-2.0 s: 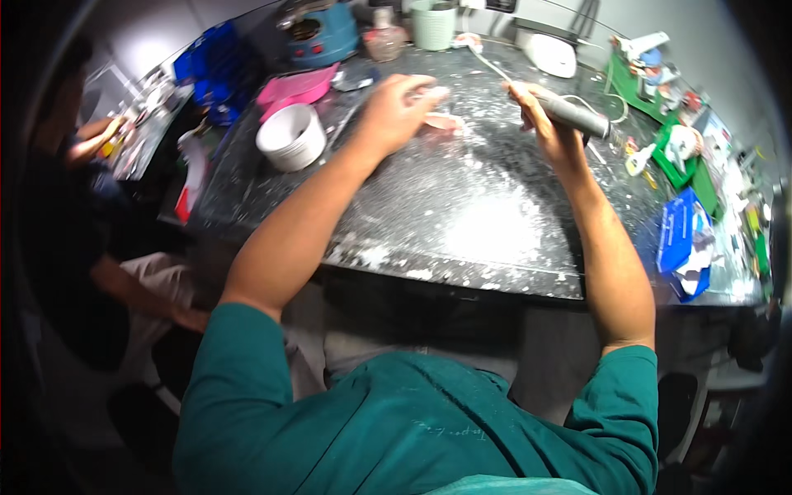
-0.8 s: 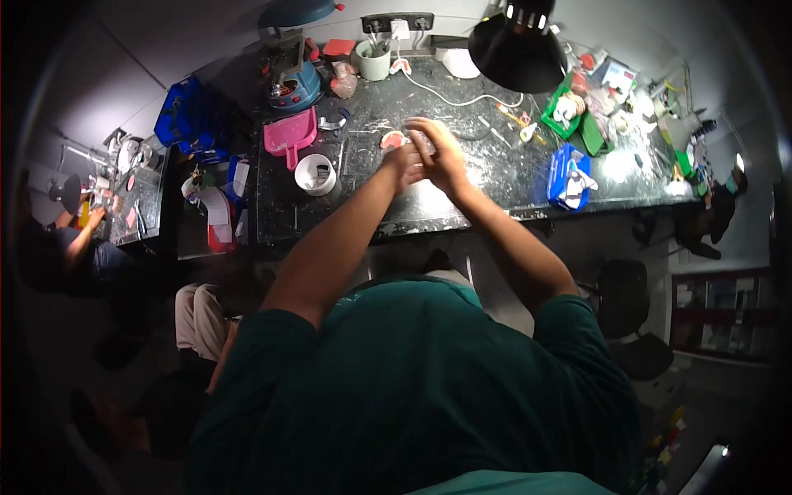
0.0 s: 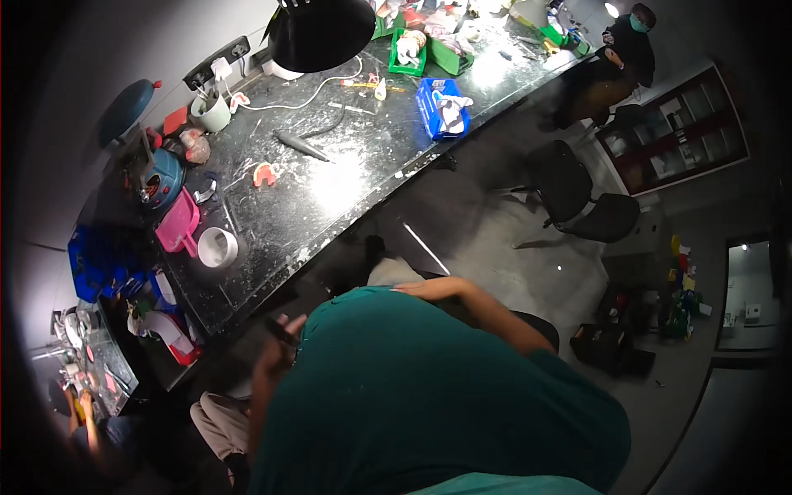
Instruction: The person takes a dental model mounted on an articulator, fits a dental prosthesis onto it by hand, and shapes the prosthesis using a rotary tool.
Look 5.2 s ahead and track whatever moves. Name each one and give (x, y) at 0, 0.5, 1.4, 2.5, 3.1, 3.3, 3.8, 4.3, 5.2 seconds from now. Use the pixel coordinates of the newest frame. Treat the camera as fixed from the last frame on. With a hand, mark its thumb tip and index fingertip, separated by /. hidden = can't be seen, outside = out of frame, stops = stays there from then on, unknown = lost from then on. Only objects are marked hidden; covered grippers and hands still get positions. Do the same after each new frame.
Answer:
articulator with blue dental casts: hidden hidden (667, 63) (667, 63) (667, 63) (667, 63) (514, 73) (492, 73) (348, 104)
left hand: (280, 320)/(307, 320) (154, 340)/(143, 324) (87, 377)/(51, 328) (344, 269)/(357, 273) (431, 138)/(421, 121) (489, 120)/(477, 90) (499, 152)/(492, 105) (483, 144)/(470, 94) (319, 162)/(345, 152)
right hand: (400, 285)/(399, 286) (598, 199)/(583, 161) (468, 257)/(475, 243) (524, 170)/(522, 161) (552, 140)/(543, 140) (574, 88)/(579, 74) (523, 83)/(520, 46) (518, 70)/(530, 40) (394, 185)/(387, 125)

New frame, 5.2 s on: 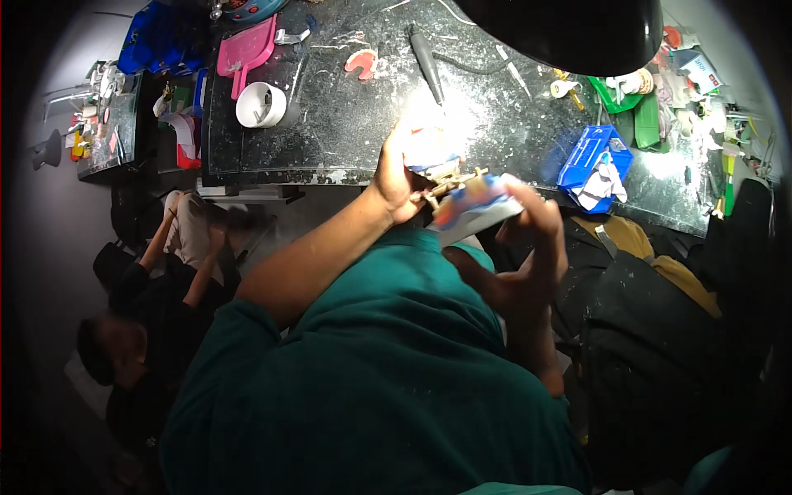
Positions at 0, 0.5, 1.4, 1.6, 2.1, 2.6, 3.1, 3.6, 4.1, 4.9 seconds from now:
articulator with blue dental casts: (452, 183) (506, 163) (490, 191) (496, 195) (508, 203) (506, 210) (509, 205) (519, 189) (527, 175) (510, 176)
full upper denture with pink palate: (429, 134) (458, 154) (480, 163) (478, 165) (483, 166) (485, 166) (486, 160) (480, 151) (481, 145) (471, 156)
left hand: (414, 112)/(452, 127) (455, 125)/(480, 156) (410, 123)/(446, 156) (442, 133)/(474, 157) (477, 123)/(509, 132) (477, 123)/(497, 140) (472, 106)/(507, 129) (444, 89)/(507, 125) (446, 82)/(497, 115) (464, 109)/(495, 146)
right hand: (448, 250)/(511, 183) (470, 270)/(508, 222) (505, 205)/(502, 147) (505, 207)/(506, 148) (492, 225)/(520, 151) (499, 225)/(517, 161) (504, 234)/(523, 155) (491, 213)/(532, 142) (496, 207)/(522, 144) (510, 144)/(455, 164)

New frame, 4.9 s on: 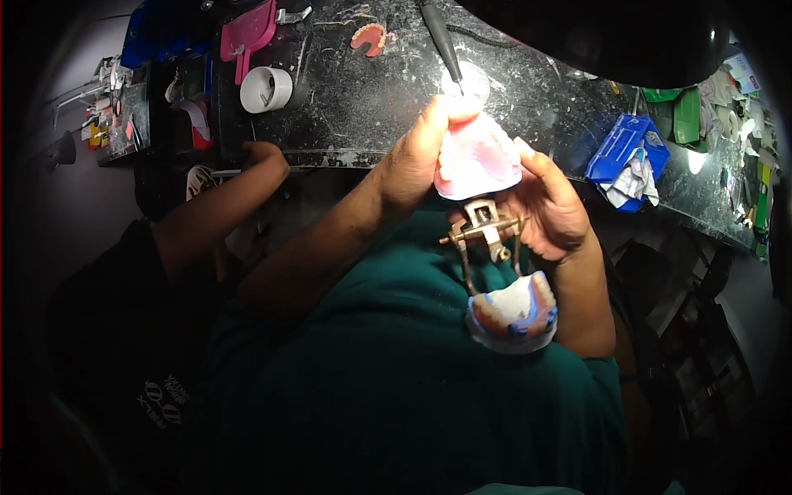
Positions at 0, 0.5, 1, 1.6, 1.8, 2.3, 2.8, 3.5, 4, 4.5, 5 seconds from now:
articulator with blue dental casts: (486, 230) (473, 215) (474, 217) (471, 231) (480, 242) (463, 240) (461, 236) (457, 233) (458, 228) (455, 223) (448, 217)
full upper denture with pink palate: (478, 153) (475, 146) (475, 159) (479, 161) (484, 168) (476, 171) (468, 168) (465, 173) (465, 168) (464, 164) (460, 163)
left hand: (469, 99)/(507, 143) (443, 117)/(500, 143) (450, 143)/(487, 169) (445, 143)/(481, 154) (441, 145)/(487, 186) (454, 137)/(498, 194) (441, 143)/(487, 192) (439, 150)/(484, 192) (441, 144)/(484, 176) (440, 142)/(489, 165) (443, 153)/(458, 138)
right hand: (525, 141)/(461, 159) (518, 136)/(456, 156) (524, 148)/(462, 168) (528, 139)/(479, 183) (528, 147)/(486, 193) (514, 161)/(485, 203) (503, 157)/(503, 213) (499, 166)/(480, 193) (502, 155)/(479, 195) (501, 154)/(468, 177) (500, 153)/(470, 191)

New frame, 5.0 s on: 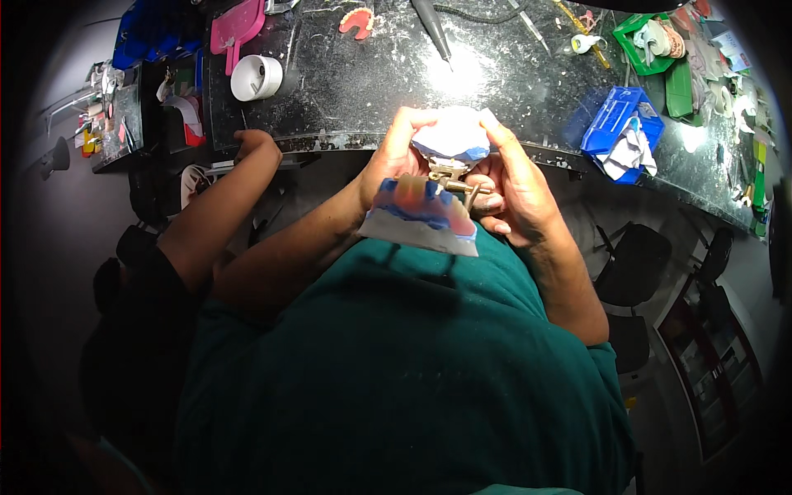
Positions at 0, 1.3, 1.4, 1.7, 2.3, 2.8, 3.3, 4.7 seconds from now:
articulator with blue dental casts: (443, 184) (461, 189) (464, 188) (467, 183) (476, 187) stops
full upper denture with pink palate: (453, 129) (466, 103) (466, 102) (468, 104) (488, 125) (490, 128) (496, 126) (481, 109)
left hand: (434, 115)/(450, 107) (424, 77)/(428, 163) (423, 74)/(428, 161) (429, 82)/(437, 165) (461, 92)/(437, 175) (467, 93)/(438, 175) (467, 97)/(457, 175) (451, 155)/(468, 166)
right hand: (493, 116)/(464, 158) (574, 188)/(575, 202) (581, 196)/(582, 210) (586, 230)/(606, 236) (572, 256)/(590, 221) (559, 249)/(588, 221) (569, 179)/(588, 174) (532, 96)/(500, 172)

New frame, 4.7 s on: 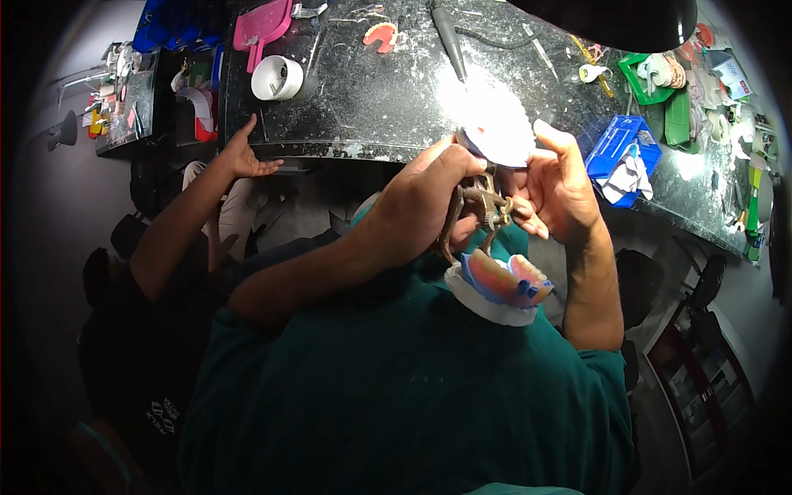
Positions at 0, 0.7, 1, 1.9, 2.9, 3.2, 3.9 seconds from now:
articulator with blue dental casts: (488, 200) (471, 193) (460, 206) (447, 205) (437, 208) (440, 207) (443, 202)
full upper denture with pink palate: (499, 126) (497, 120) (507, 149) (468, 140) stops
left hand: (470, 167)/(484, 178) (454, 151)/(481, 181) (425, 105)/(491, 129) (429, 120)/(495, 170) (425, 125)/(476, 178) (421, 119)/(479, 187) (428, 126)/(471, 166)
right hand: (545, 118)/(512, 187) (536, 122)/(473, 145) (548, 157)/(498, 153) (504, 139)/(484, 149) (494, 137)/(469, 176) (496, 133)/(481, 175) (500, 132)/(466, 151)

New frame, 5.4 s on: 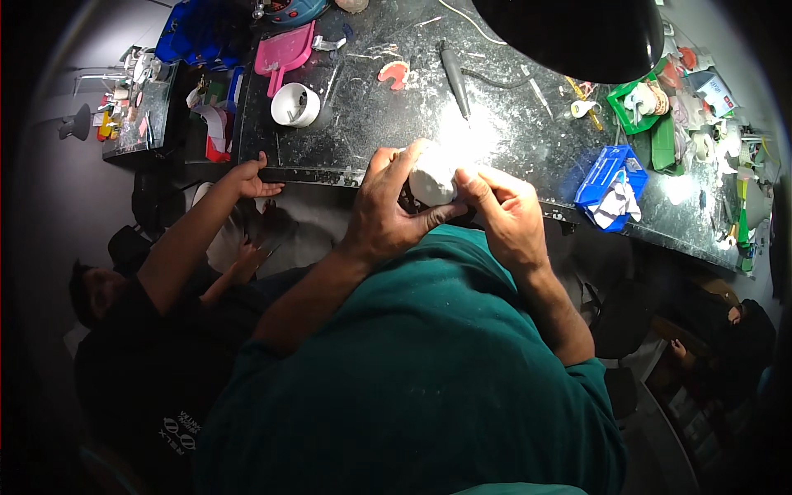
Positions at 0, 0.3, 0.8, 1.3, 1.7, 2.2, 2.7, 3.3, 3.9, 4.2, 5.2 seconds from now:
articulator with blue dental casts: (428, 186) (420, 197) (405, 190) (406, 209) (399, 205) (415, 184) (418, 185) (420, 200) (412, 196) (397, 176) (400, 191)
full upper denture with pink palate: hidden (424, 176) (398, 142) (432, 157) (439, 154) (459, 200) (456, 203) (456, 223) (470, 197) (470, 200) (471, 130)
left hand: (463, 212)/(432, 145) (419, 180)/(422, 161) (365, 128)/(423, 150) (430, 122)/(466, 156) (430, 123)/(451, 160) (447, 219)/(430, 159) (429, 219)/(439, 179) (421, 224)/(449, 206) (419, 245)/(419, 202) (407, 193)/(393, 144) (375, 109)/(422, 129)
right hand: (465, 174)/(448, 175) (475, 167)/(460, 174) (454, 176)/(453, 173) (447, 158)/(459, 136) (451, 155)/(467, 139) (461, 182)/(460, 139) (454, 184)/(445, 151) (451, 204)/(455, 172) (494, 176)/(496, 158) (488, 180)/(486, 172) (482, 137)/(476, 91)

